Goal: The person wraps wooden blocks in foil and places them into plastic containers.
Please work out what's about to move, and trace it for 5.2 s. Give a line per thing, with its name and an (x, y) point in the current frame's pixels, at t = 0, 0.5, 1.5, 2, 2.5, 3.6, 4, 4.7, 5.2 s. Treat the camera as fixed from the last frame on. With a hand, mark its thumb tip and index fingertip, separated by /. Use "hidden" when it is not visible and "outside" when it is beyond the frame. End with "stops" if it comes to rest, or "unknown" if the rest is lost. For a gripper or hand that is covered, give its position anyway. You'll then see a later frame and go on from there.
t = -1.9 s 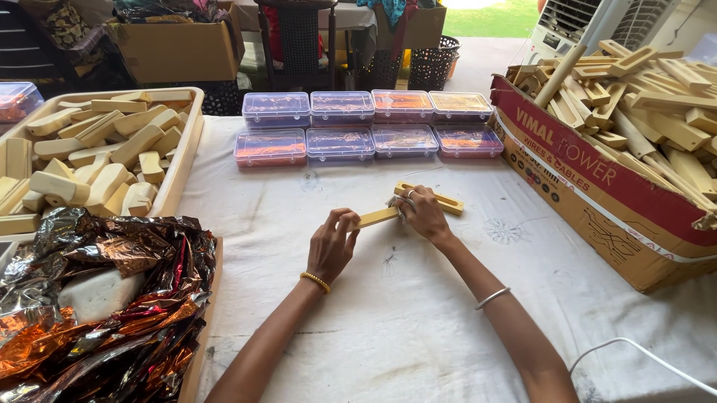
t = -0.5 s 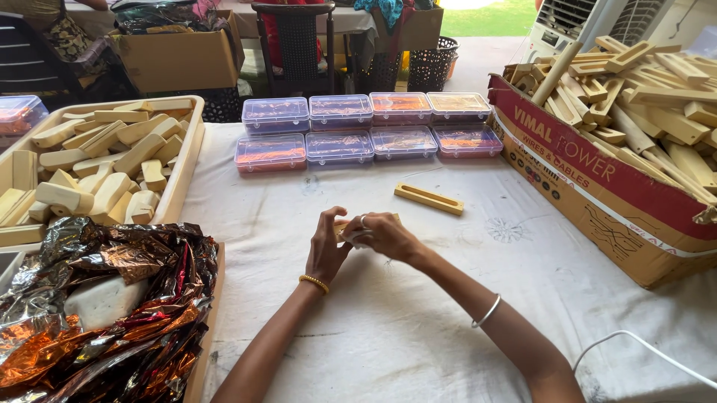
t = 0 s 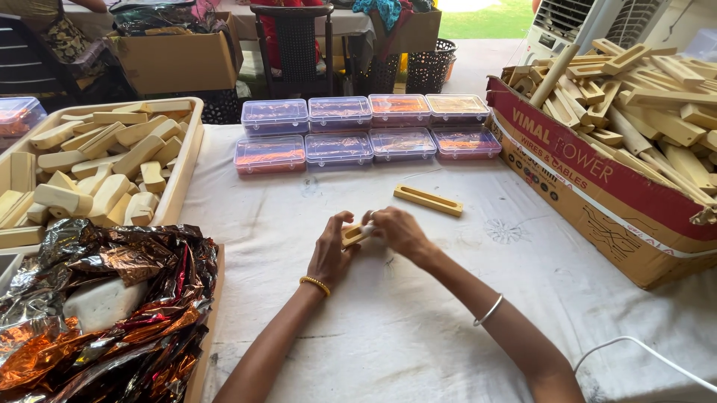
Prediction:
slotted wooden block: (365, 229) (372, 225) (365, 228) (367, 228) (367, 228) (367, 223) (347, 214) (345, 214) (374, 221)
small gray-white sandpaper piece: (369, 227) (389, 210) (382, 212) (356, 231) (359, 230) (361, 223) (370, 218) (370, 223) (401, 199)
left hand: (358, 242)/(350, 217) (359, 244)/(350, 217) (353, 247)/(341, 216) (361, 248)/(336, 209) (362, 251)/(346, 219) (356, 235)/(352, 232) (340, 204)/(336, 214) (333, 194)/(332, 207) (363, 229)/(361, 229)
right hand: (370, 231)/(364, 224) (392, 206)/(388, 200) (384, 219)/(379, 201) (361, 239)/(348, 222) (364, 241)/(348, 222) (367, 235)/(363, 210) (372, 228)/(371, 202) (362, 233)/(366, 209) (398, 206)/(396, 198)

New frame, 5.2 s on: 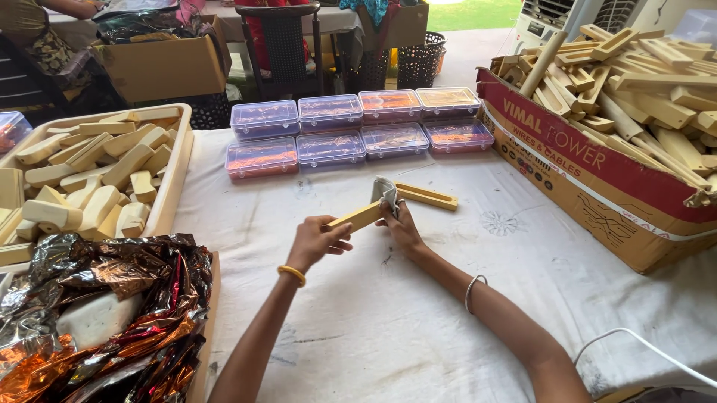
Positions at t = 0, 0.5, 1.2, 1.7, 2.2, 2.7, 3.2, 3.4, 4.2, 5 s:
slotted wooden block: (360, 217) (363, 213) (338, 207) (360, 217) (355, 221) (354, 219) (358, 223) (356, 220) (364, 203) (378, 196)
small gray-white sandpaper piece: (385, 194) (389, 192) (368, 220) (370, 221) (367, 219) (368, 230) (366, 214) (364, 233) (367, 226) (387, 181)
left hand: (349, 225)/(346, 226) (359, 223)/(353, 222) (333, 209)/(319, 189) (366, 221)/(359, 192) (364, 225)/(353, 186) (362, 223)/(349, 186) (368, 229)/(358, 188) (363, 228)/(353, 187) (371, 245)/(332, 193) (375, 238)/(366, 222)
right hand: (383, 201)/(381, 192) (391, 195)/(381, 197) (355, 225)/(355, 212) (354, 234)/(357, 224) (346, 229)/(351, 217) (352, 248)/(351, 238) (351, 227)/(347, 211) (355, 251)/(349, 238) (362, 241)/(360, 222) (370, 191)/(384, 174)

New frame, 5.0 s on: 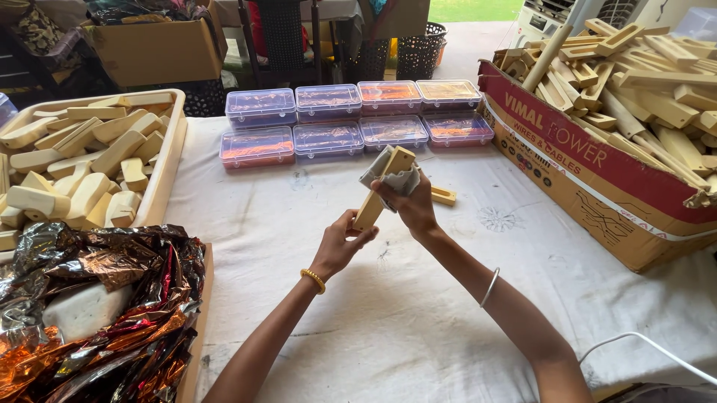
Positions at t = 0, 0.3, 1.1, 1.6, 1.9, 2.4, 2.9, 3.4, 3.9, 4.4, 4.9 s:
slotted wooden block: (381, 190) (383, 190) (374, 208) (368, 204) (367, 205) (359, 214) (347, 224) (357, 220) stops
small gray-white sandpaper piece: (391, 175) (416, 155) (393, 171) (395, 176) (394, 177) (385, 192) (355, 222) (358, 219) (377, 210) (377, 213) (379, 216)
left hand: (377, 232)/(368, 216) (357, 210)/(364, 230) (369, 227)/(353, 229) (345, 209)/(341, 222) (354, 214)/(347, 226) (345, 226)/(330, 216) (342, 238)/(333, 223) stops
right hand: (374, 185)/(388, 168) (416, 159)/(431, 136) (402, 162)/(388, 169) (407, 167)/(391, 174) (402, 168)/(389, 175) (377, 185)/(382, 185) (347, 229)/(349, 221) (349, 242)/(356, 223) (387, 218)/(384, 213) (380, 220)/(373, 212) (368, 221)/(362, 213)

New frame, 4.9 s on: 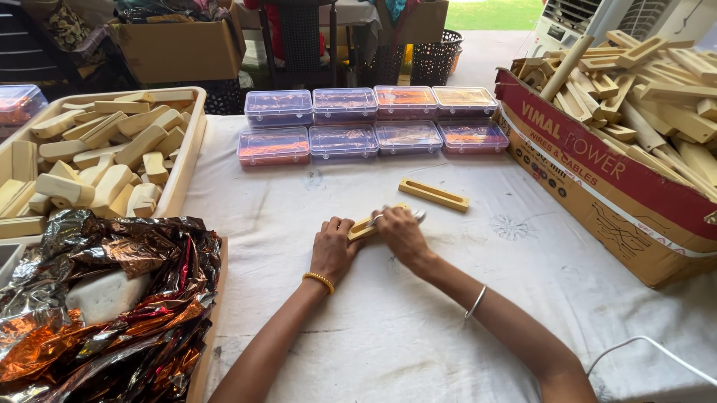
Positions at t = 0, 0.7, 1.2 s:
right hand: (385, 221)/(379, 213) (397, 213)/(384, 208) (398, 213)/(391, 202)

